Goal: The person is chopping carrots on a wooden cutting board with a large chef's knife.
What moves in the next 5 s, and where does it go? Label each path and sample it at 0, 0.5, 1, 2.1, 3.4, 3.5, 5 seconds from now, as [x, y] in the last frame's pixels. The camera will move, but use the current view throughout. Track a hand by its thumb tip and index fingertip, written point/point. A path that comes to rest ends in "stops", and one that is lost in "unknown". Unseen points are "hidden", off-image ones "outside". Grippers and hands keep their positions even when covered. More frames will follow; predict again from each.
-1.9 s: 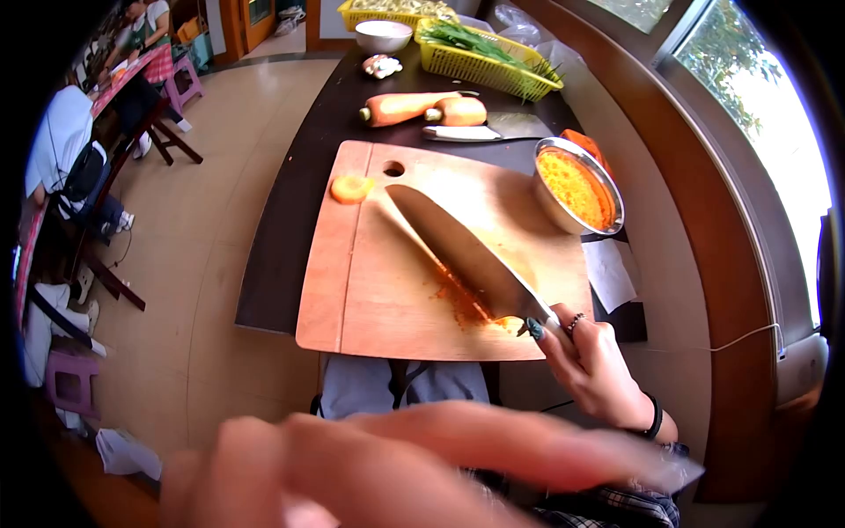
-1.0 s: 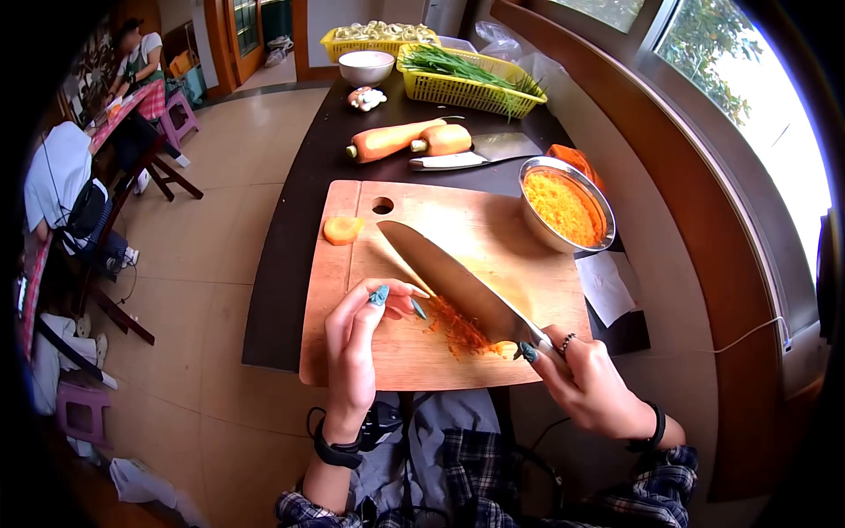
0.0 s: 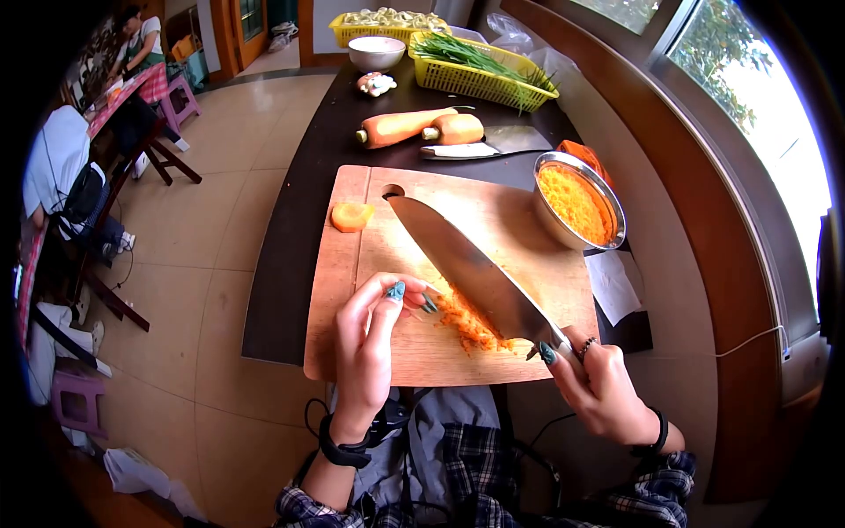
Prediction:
large chef's knife: [478, 275] [486, 268] [482, 280] [495, 262] [480, 277] [478, 278] [476, 266]
left hand: [393, 292]/[421, 290] [398, 290]/[425, 292] [404, 290]/[425, 294] [404, 298]/[427, 295] [416, 297]/[432, 298] stops
right hand: [550, 361]/[560, 365] [559, 356]/[563, 352] [554, 357]/[559, 354] [566, 348]/[570, 342] [551, 357]/[558, 353] [549, 356]/[559, 354] [538, 328]/[552, 327]

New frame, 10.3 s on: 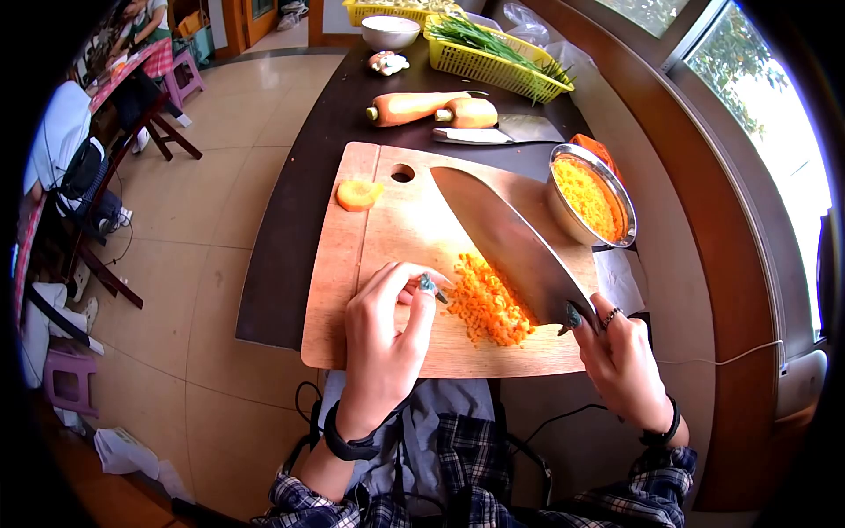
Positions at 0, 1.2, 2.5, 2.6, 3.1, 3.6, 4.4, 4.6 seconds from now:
large chef's knife: [511, 249] [499, 260] [493, 241] [501, 243] [484, 254] [495, 264] [481, 263] [491, 251]
right hand: [576, 329]/[588, 331] [559, 334]/[571, 333] [548, 317]/[559, 312] [557, 316]/[568, 314] [555, 324]/[563, 314] [568, 321]/[577, 314] [559, 325]/[567, 317] [559, 316]/[568, 307]

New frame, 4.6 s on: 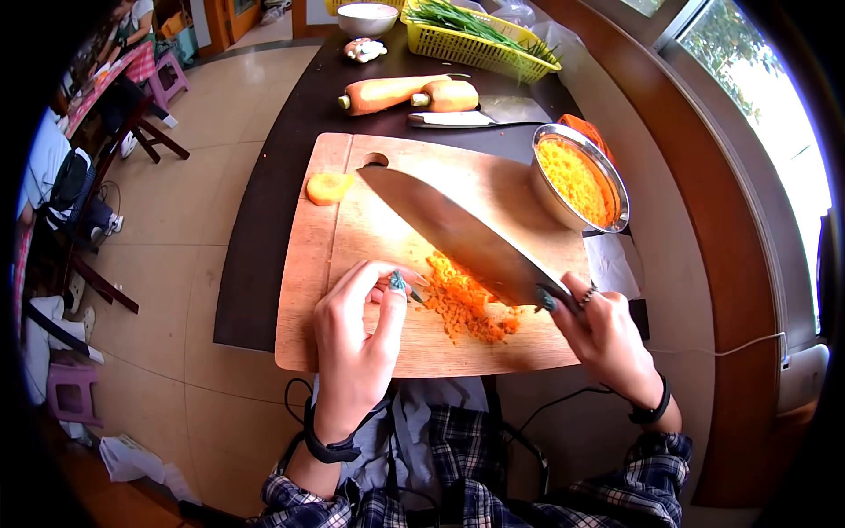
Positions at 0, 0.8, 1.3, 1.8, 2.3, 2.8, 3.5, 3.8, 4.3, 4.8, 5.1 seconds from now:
large chef's knife: [467, 242] [496, 266] [482, 237] [503, 254] [514, 254] [513, 267] [549, 239] [525, 279] [487, 286] [528, 322] [550, 336]
pile of diced carrot: [466, 301] [466, 301] [466, 301] [459, 294] [460, 291] [477, 321] [517, 303] [517, 303] [517, 303] [527, 252] [531, 261]
left hand: [392, 287]/[405, 283] [404, 289]/[407, 284] [423, 328]/[419, 317] [484, 389]/[498, 328] [497, 391]/[499, 312] [470, 369]/[471, 270] [467, 312]/[461, 200] [499, 342]/[504, 188] [580, 358]/[600, 239] [530, 363]/[559, 250] [509, 343]/[535, 224]
right hand: [544, 309]/[554, 299] [578, 328]/[591, 325] [560, 314]/[571, 309] [566, 304]/[543, 330] [576, 306]/[552, 333] [581, 315]/[559, 344] [593, 338]/[600, 337] [585, 342]/[601, 329] [577, 345]/[581, 325] [590, 356]/[592, 337] [613, 368]/[620, 363]

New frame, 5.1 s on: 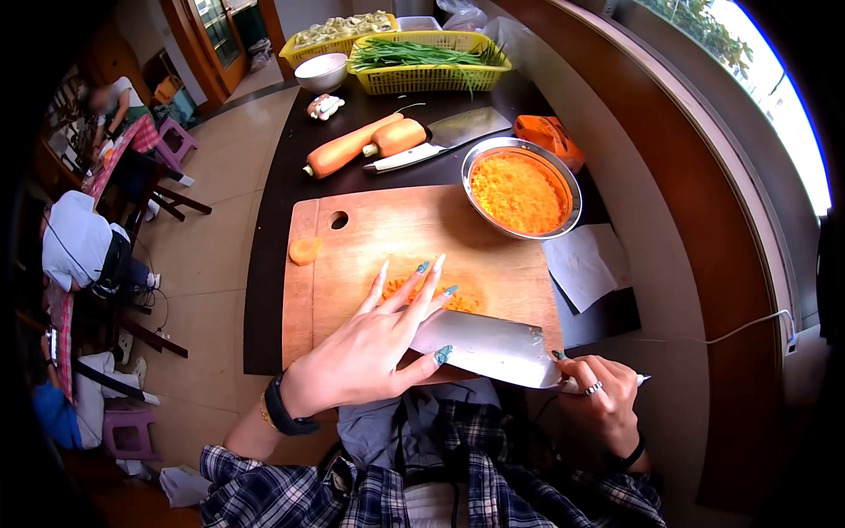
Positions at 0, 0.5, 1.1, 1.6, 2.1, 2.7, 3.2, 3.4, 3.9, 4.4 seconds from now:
large chef's knife: [491, 347] [549, 314] [535, 316] [497, 311] [461, 306] [452, 296] [447, 281] [449, 305] [453, 275] [421, 361]
pile of diced carrot: [433, 294] [434, 317] [432, 318] [429, 320] [416, 316] [414, 322] [415, 324] [409, 328] [401, 316] [398, 315]
left hand: [435, 359]/[436, 262] [393, 308]/[406, 246] [400, 323]/[420, 285] [401, 313]/[422, 275] [397, 305]/[413, 279] [393, 309]/[407, 281] [395, 317]/[409, 291] [383, 333]/[407, 306] [348, 335]/[363, 301] [292, 347]/[293, 325]
right hand: [563, 372]/[564, 367] [592, 379]/[598, 378] [575, 367]/[569, 382] [531, 370]/[521, 384] [491, 373]/[490, 392] [500, 372]/[504, 370] [502, 332]/[511, 322] [512, 354]/[518, 341] [525, 342]/[529, 342] [502, 376]/[501, 363]

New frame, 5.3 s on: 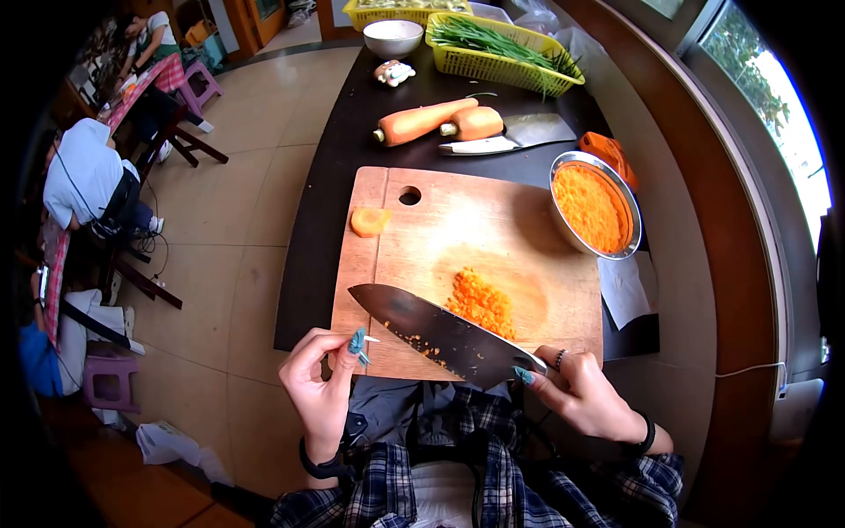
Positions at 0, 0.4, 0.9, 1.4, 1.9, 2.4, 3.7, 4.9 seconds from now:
large chef's knife: [452, 341] [480, 296] [423, 322] [490, 301] [482, 302] [540, 306] [502, 319] [491, 332]
left hand: [352, 342]/[349, 346] [354, 344]/[356, 344] [356, 348]/[357, 353] [365, 350]/[366, 348] [405, 369]/[400, 362] [445, 343]/[447, 333] [391, 326]/[390, 300] [355, 306]/[384, 265]
right hand: [531, 378]/[533, 375] [543, 343]/[551, 351] [476, 379]/[482, 393] [531, 367]/[529, 383] [513, 384]/[532, 393] [594, 348]/[602, 355] [559, 334]/[585, 332] [551, 341]/[574, 338]

